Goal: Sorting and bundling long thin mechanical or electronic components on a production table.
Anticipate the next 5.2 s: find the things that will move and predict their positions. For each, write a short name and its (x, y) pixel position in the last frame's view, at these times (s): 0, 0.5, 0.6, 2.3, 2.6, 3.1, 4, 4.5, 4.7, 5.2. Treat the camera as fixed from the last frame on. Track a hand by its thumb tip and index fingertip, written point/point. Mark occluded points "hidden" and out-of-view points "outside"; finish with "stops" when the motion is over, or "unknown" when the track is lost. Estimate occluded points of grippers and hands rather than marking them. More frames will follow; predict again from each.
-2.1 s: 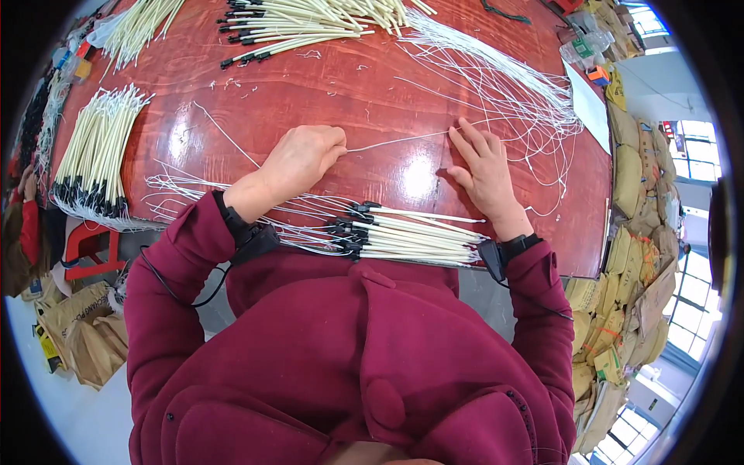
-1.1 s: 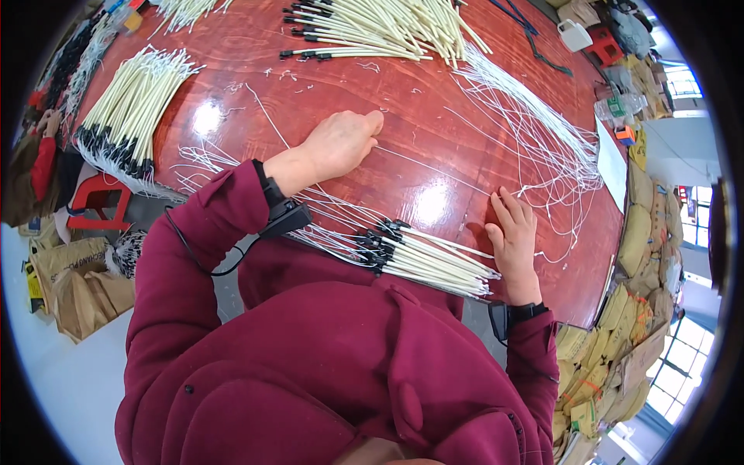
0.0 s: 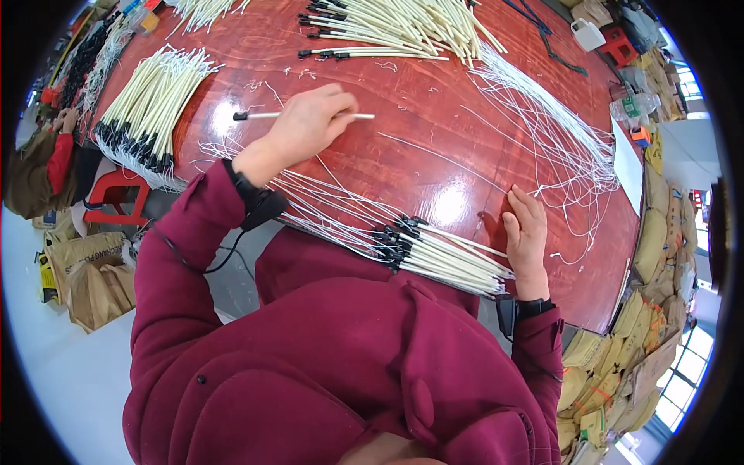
thin white string: (448, 159) (446, 156) (447, 156) (452, 146) (453, 144) (457, 139) (458, 141) (472, 132) (472, 135) (469, 153)
cream tube with black tip: (302, 115) (304, 122) (304, 121) (316, 105) (318, 103) (328, 104) (332, 96) (352, 105) (348, 107) (339, 113)
left hand: (354, 117)/(354, 108) (353, 129)/(356, 122) (354, 128)/(356, 122) (366, 106)/(366, 100) (369, 106)/(370, 99) (373, 103)/(375, 95) (376, 98)/(380, 91) (391, 103)/(399, 96) (404, 104)/(418, 95) (407, 124)/(429, 121)

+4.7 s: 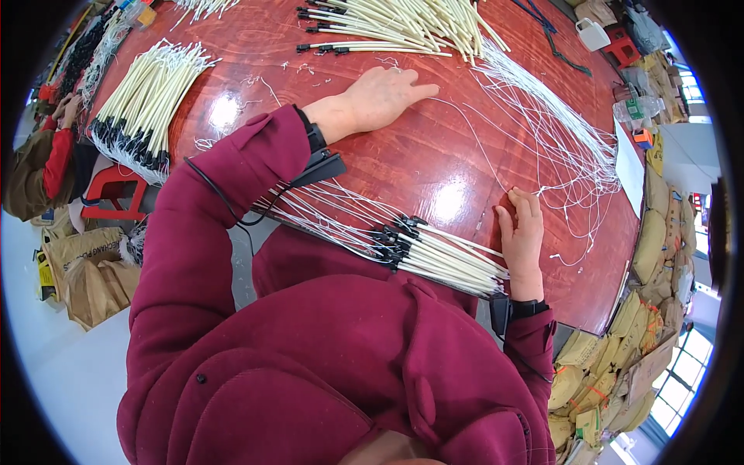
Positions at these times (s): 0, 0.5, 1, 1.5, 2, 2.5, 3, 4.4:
thin white string: (474, 133) (471, 150) (446, 161) (464, 171) (483, 183) (479, 185) (343, 128) hidden
cream tube with black tip: (348, 102) (338, 108) (330, 130) (435, 156) (437, 161) (434, 157) (453, 193) (451, 233)
left hand: (405, 100)/(420, 91) (408, 120)/(431, 118) (379, 138)/(380, 129) (476, 189)/(482, 182) (384, 131)/(392, 120) (383, 134)/(387, 127) (212, 77)/(211, 76) (426, 140)/(429, 135)
right hand: (502, 206)/(512, 193) (503, 207)/(511, 192) (494, 213)/(503, 183) (476, 214)/(492, 178) (479, 195)/(486, 164) (475, 183)/(478, 179) (502, 223)/(504, 220) (527, 200)/(546, 174)

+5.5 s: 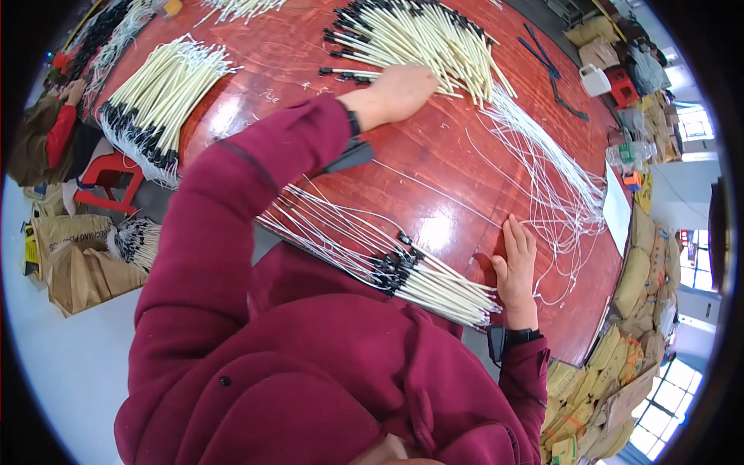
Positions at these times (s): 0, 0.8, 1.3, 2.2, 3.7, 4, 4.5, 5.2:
thin white string: (442, 193) (442, 193) (437, 186) (438, 181) hidden (378, 173) hidden hidden
cream tube with black tip: hidden (308, 126) (294, 144) (300, 137) (434, 193) (459, 229) hidden hidden
left hand: (425, 97)/(422, 90) (336, 126)/(336, 121) (317, 145)/(316, 141) (323, 135)/(323, 131) (396, 182)/(403, 163) (291, 118)/(288, 114) (402, 139)/(405, 122) (408, 189)/(413, 186)
right hand: (490, 255)/(508, 221) (489, 251)/(508, 221) (490, 249)/(508, 219) (487, 250)/(508, 219) (471, 222)/(474, 212) (497, 254)/(500, 251) (488, 271)/(496, 249) (495, 229)/(511, 200)

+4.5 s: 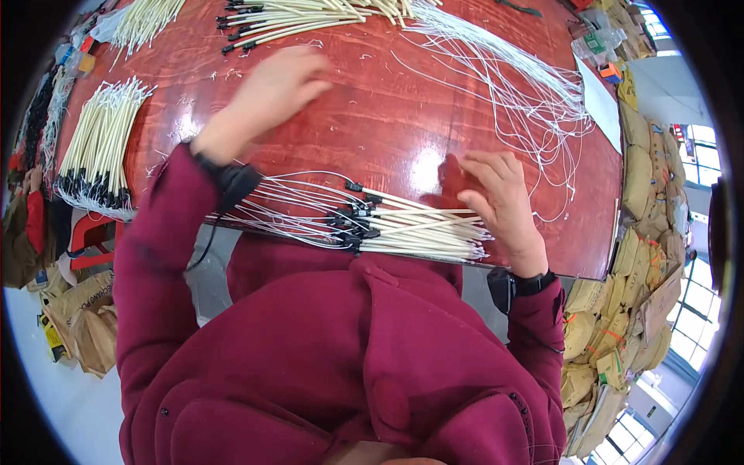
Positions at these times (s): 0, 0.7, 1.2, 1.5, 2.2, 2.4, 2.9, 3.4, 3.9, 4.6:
thin white string: hidden (417, 126) (398, 122) (387, 122) (387, 122) (387, 122) (386, 120) (393, 114) (391, 112) (414, 125)
cream tube with black tip: hidden hidden hidden hidden (287, 42) (229, 108) (231, 127) (238, 124) (234, 126) (306, 100)
left hand: (323, 87)/(321, 69) (347, 134)/(352, 129) (320, 117)/(316, 108) (321, 67)/(306, 61) (327, 38)/(327, 32) (266, 97)/(266, 90) (268, 120)/(268, 113) (275, 116)/(275, 109) (273, 115)/(271, 109) (338, 108)/(344, 100)
right hand: (463, 195)/(465, 168) (462, 147)/(469, 111) (467, 162)/(472, 131) (469, 161)/(473, 134) (471, 153)/(472, 134) (468, 153)/(472, 134) (468, 154)/(473, 134) (466, 156)/(471, 134) (463, 156)/(471, 135) (458, 158)/(463, 131)

